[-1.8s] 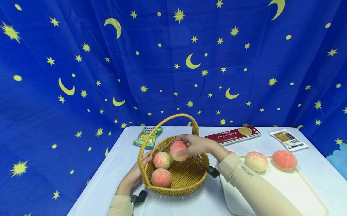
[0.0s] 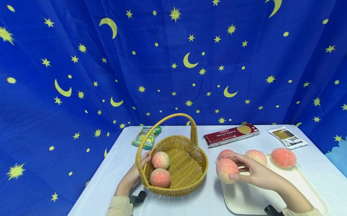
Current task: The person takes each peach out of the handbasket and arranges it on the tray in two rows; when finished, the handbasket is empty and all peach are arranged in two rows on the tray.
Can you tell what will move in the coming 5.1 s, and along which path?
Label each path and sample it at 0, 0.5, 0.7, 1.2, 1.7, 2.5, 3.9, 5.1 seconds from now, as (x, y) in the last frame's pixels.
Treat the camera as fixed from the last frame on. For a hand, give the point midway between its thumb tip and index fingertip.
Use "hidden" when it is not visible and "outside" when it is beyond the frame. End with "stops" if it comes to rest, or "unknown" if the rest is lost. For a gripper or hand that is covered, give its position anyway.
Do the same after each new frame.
pink and yellow peach: (227, 171) (229, 178) (230, 180) (230, 182) (231, 183) (234, 184) stops
right hand: (226, 166) (229, 173) (229, 176) (229, 179) (231, 180) (237, 182) (214, 160) (161, 142)

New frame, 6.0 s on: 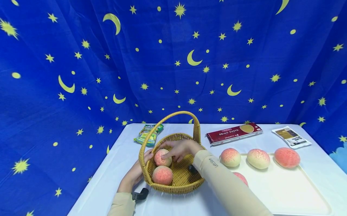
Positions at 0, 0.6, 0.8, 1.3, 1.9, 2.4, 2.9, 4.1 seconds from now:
pink and yellow peach: (163, 158) (163, 158) (163, 158) (164, 157) (167, 156) (166, 155) (165, 156) (182, 149)
right hand: (159, 153) (160, 156) (160, 156) (161, 157) (164, 155) (159, 154) (162, 158) (177, 148)

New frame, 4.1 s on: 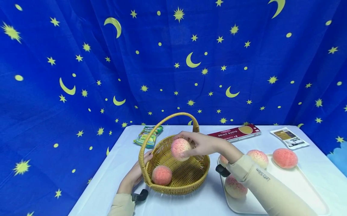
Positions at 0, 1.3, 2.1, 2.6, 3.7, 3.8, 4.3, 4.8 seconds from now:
pink and yellow peach: (181, 149) (247, 161) (263, 176) (266, 183) (271, 185) stops
right hand: (176, 148) (244, 158) (262, 172) (265, 180) (270, 183) (270, 183) (270, 179) (250, 157)

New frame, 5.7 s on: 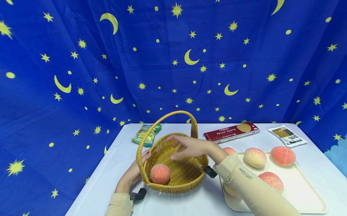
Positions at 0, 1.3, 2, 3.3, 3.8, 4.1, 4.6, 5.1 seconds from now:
pink peach: (160, 174) (160, 175) (164, 172) (175, 159) (175, 159) (175, 159) (177, 157) (183, 153)
right hand: (167, 150) (153, 171) (157, 169) (170, 157) (170, 158) (170, 157) (172, 155) (178, 152)

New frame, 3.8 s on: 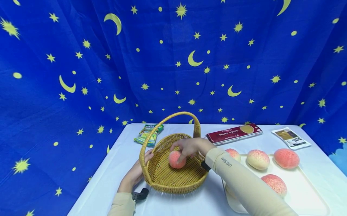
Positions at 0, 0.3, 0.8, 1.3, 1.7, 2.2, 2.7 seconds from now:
pink peach: (177, 159) (177, 160) (179, 158) (185, 154) (187, 153) (194, 151) (226, 147)
right hand: (172, 158) (172, 158) (174, 156) (181, 152) (182, 152) (191, 150) (225, 145)

